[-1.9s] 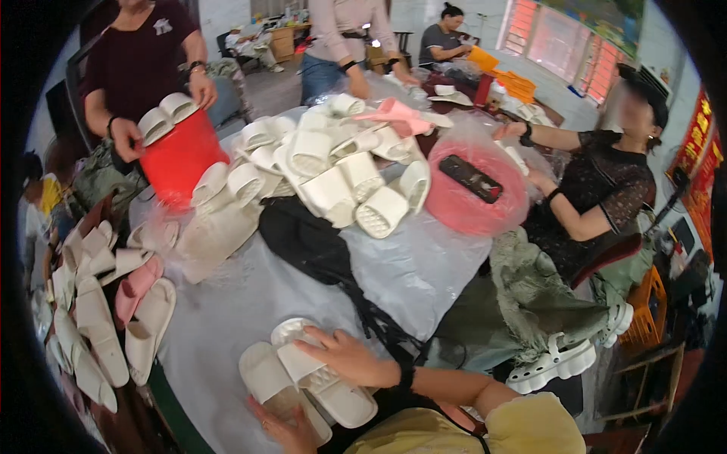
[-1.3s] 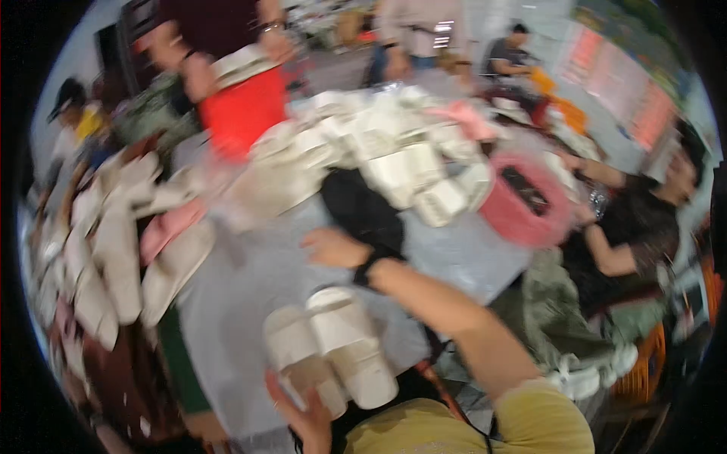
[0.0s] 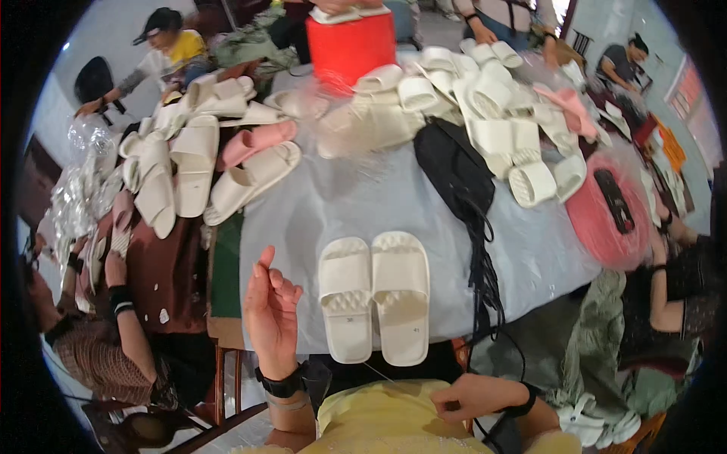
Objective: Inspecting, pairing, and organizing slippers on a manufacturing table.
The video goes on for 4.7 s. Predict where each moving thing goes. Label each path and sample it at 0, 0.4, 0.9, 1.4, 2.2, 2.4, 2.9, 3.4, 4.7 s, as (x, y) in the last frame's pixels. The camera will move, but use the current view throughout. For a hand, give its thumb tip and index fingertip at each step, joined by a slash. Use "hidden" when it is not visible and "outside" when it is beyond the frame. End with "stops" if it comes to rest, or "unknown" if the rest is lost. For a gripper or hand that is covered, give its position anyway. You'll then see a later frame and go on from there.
thin clear plastic loop fastener: (369, 367) (392, 377) (416, 387) (397, 431) (400, 378) (403, 363) (370, 262) (352, 263) (378, 266)
left hand: (256, 270)/(267, 251) (265, 317)/(280, 306) (418, 400)/(418, 389) (401, 437)/(394, 431) (346, 360)/(362, 362) (345, 343)/(356, 341) (350, 294)/(358, 301) (354, 289)/(363, 299) (380, 299)/(376, 293)
right hand: (444, 415)/(436, 410) (478, 368)/(480, 371) (412, 400)/(408, 389) (426, 447)/(408, 442) (457, 387)/(448, 380) (461, 358)/(460, 357) (383, 226)/(390, 237) (348, 249)/(360, 254) (383, 219)/(377, 235)

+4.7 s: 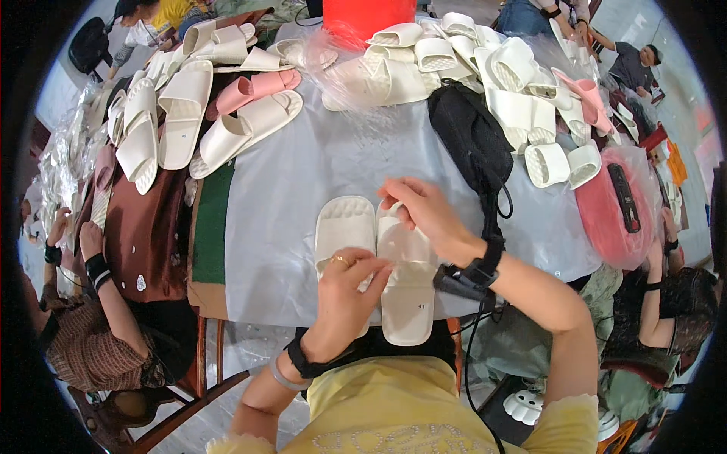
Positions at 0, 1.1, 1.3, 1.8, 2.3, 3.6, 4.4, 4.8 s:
thin clear plastic loop fastener: (387, 233) hidden hidden (375, 177) (331, 183) (366, 186) stops
left hand: (387, 271)/(383, 263) (388, 276)/(381, 273) (355, 273)/(341, 256) (350, 173)/(353, 180) (342, 194)/(344, 195) (358, 193)/(357, 198) stops
right hand: (397, 179)/(387, 197) (390, 237)/(387, 245) (390, 230)/(390, 232) (401, 150)/(396, 152) (327, 181)/(329, 181) (382, 184)/(376, 185) stops

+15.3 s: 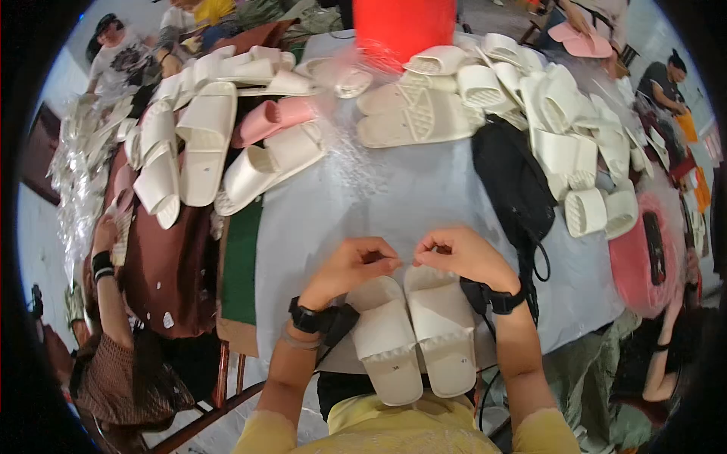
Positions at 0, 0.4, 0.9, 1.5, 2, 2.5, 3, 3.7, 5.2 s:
white slide slipper: (384, 339) (384, 339) (384, 339) (384, 339) (384, 339) (384, 339) (384, 339) (506, 261) hidden
white slide slipper: (441, 330) (441, 330) (441, 330) (441, 330) (441, 330) (441, 330) (441, 330) (566, 287) hidden
thin clear plastic loop fastener: (408, 261) (411, 262) (415, 262) (411, 262) (410, 266) (409, 264) (403, 267) (585, 183) hidden
left hand: (393, 262)/(395, 261) (397, 264)/(399, 264) (400, 266)/(403, 265) (396, 266)/(400, 264) (397, 268)/(400, 267) (395, 265)/(398, 265) (397, 267)/(398, 266) (361, 221)/(363, 235) (386, 233)/(388, 245)
right hand: (424, 259)/(423, 257) (427, 261)/(426, 259) (430, 261)/(430, 259) (426, 263)/(425, 259) (422, 262)/(418, 261) (422, 260)/(420, 257) (414, 268)/(413, 264) (638, 193)/(621, 192) (430, 122)/(469, 109)

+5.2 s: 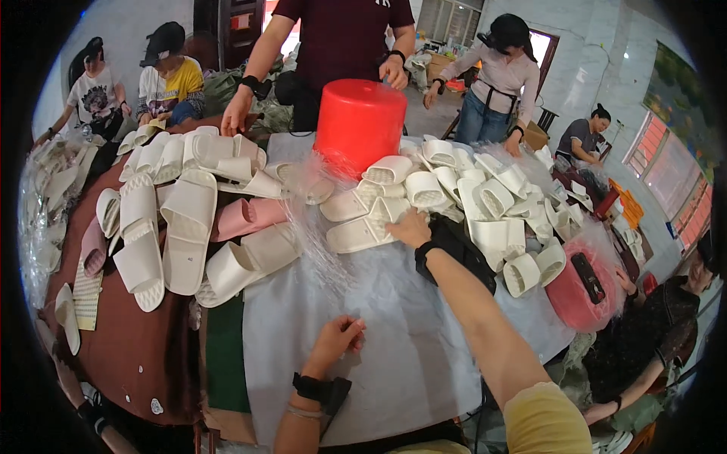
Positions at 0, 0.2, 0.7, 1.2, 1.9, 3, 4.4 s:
tied pair of white slippers: (367, 220) (375, 202) (509, 208) hidden hidden hidden hidden
white slide slipper: (227, 274) (227, 274) (227, 274) (227, 274) (227, 274) (251, 318) (326, 362)
white slide slipper: (269, 249) (269, 249) (269, 249) (269, 249) (269, 249) (303, 278) (403, 330)
left hand: (362, 321)/(363, 331) (362, 321)/(360, 332) (359, 321)/(359, 328) (359, 319)/(361, 328) (253, 301)/(221, 290) (288, 322)/(285, 301) (355, 411)/(313, 385)
right hand: (385, 225)/(414, 210) (409, 203)/(422, 208) (548, 165)/(550, 156) (612, 179)/(633, 197) (308, 249)/(333, 218) (373, 306)/(372, 288) (412, 308)/(399, 289)

